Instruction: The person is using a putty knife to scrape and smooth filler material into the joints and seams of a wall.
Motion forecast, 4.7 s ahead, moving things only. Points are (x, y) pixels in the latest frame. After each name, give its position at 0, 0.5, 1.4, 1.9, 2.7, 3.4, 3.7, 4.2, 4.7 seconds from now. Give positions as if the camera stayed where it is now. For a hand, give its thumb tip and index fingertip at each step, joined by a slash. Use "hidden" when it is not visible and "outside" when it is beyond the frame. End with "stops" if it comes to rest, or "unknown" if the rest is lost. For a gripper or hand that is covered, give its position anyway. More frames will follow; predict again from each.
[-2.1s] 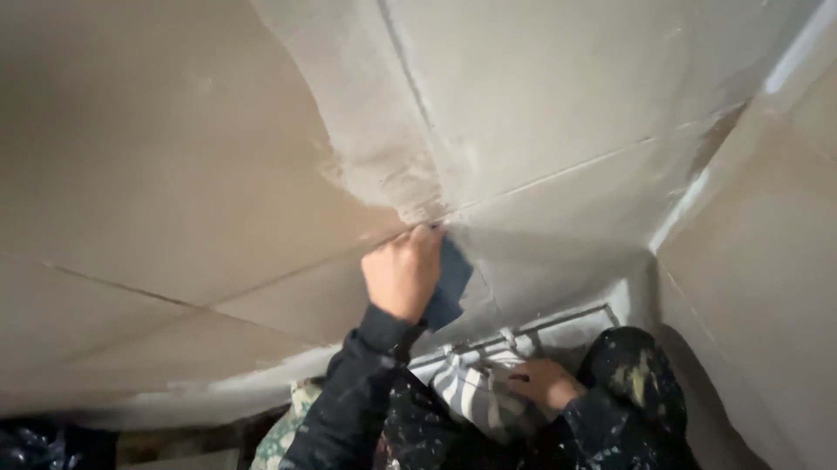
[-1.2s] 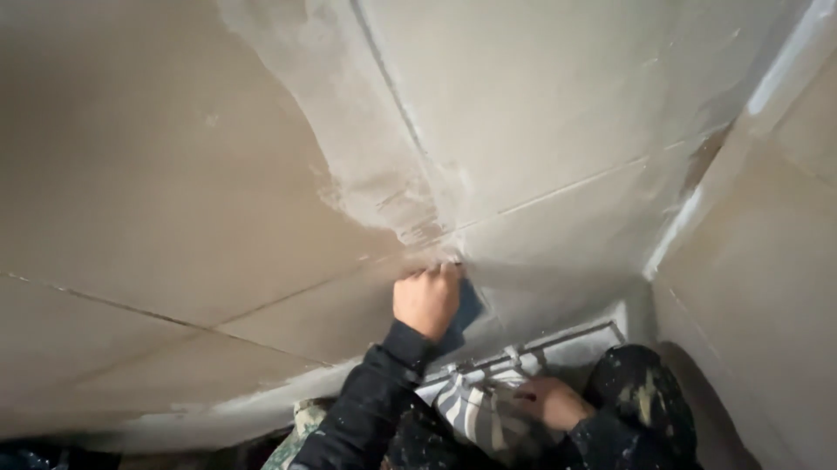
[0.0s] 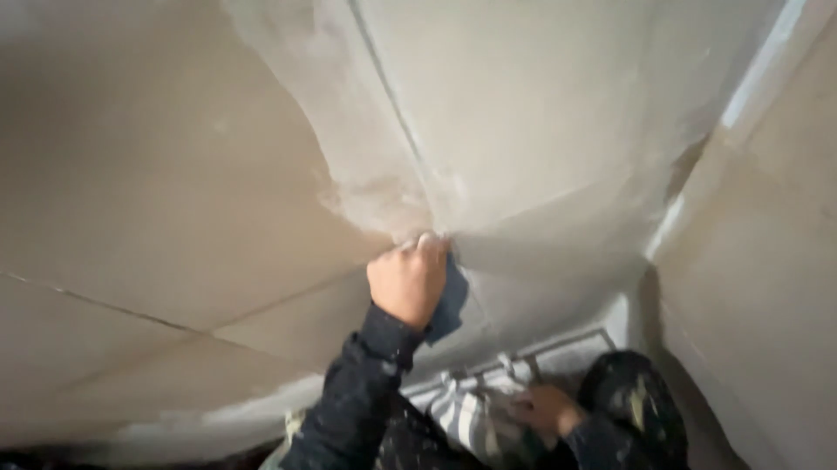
blue putty knife: (449, 295) (459, 322) (464, 344) (474, 314) (464, 345) (461, 330) (466, 344) (455, 349) (452, 315)
left hand: (449, 250)/(439, 261) (454, 275)/(445, 281) (459, 293)/(454, 294) (463, 293)/(457, 300) (461, 307)/(460, 306) (456, 295)/(448, 297) (459, 300)/(454, 306) (451, 311)/(448, 307) (443, 299)/(436, 303)

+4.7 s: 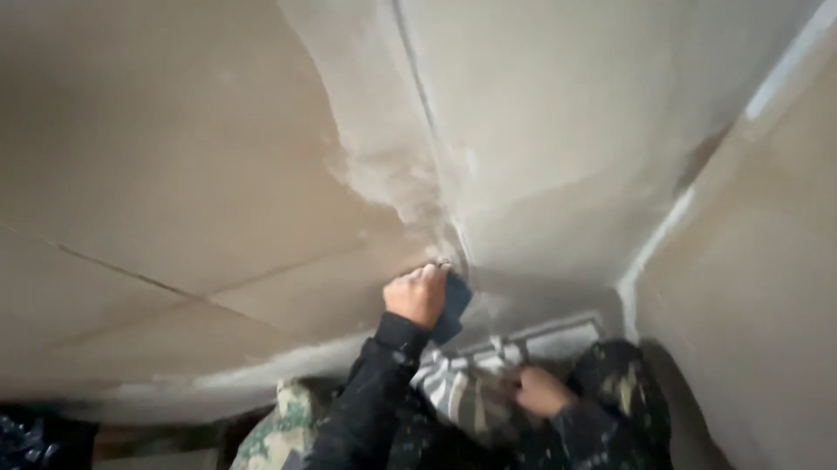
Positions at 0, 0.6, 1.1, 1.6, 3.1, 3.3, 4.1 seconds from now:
blue putty knife: (452, 303) (456, 302) (454, 298) (453, 335) (438, 315) (442, 291) (441, 292)
left hand: (444, 287)/(436, 290) (441, 285)/(443, 276) (448, 272)/(437, 278) (452, 283)/(442, 292) (441, 277)/(426, 286) (445, 255)/(426, 267) (447, 239)/(429, 249)
right hand: (507, 404)/(510, 400) (508, 411)/(512, 413) (510, 403)/(507, 395) (504, 405)/(504, 398) (505, 399)/(498, 387) (501, 402)/(507, 399) (500, 394)/(508, 397)

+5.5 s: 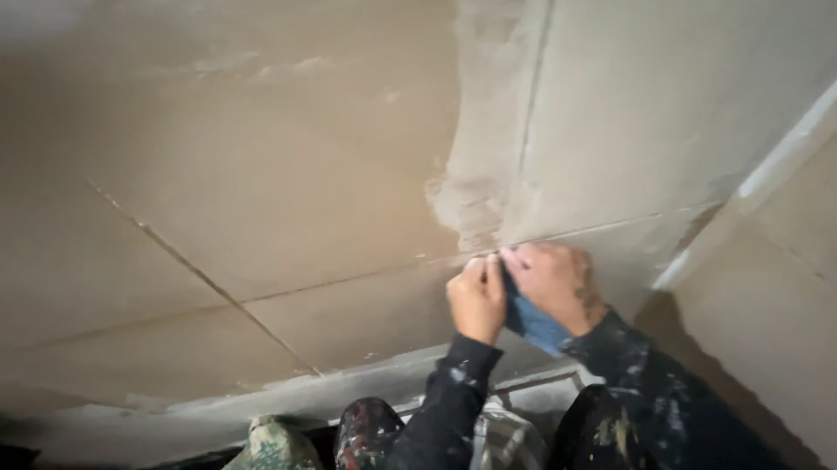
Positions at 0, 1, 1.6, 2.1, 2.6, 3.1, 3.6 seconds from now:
blue putty knife: (527, 311) (492, 313) (533, 410) (498, 385) (503, 361) stops
left hand: (490, 256)/(490, 270) (461, 261)/(465, 273) (503, 362)/(498, 376) (478, 350)/(475, 356) (478, 330)/(479, 335) stops
right hand: (499, 253)/(515, 266) (479, 258)/(492, 268) (517, 365)/(528, 371) (488, 350)/(498, 358) (488, 326)/(496, 331) (486, 323)/(493, 328) (487, 326)/(497, 333)

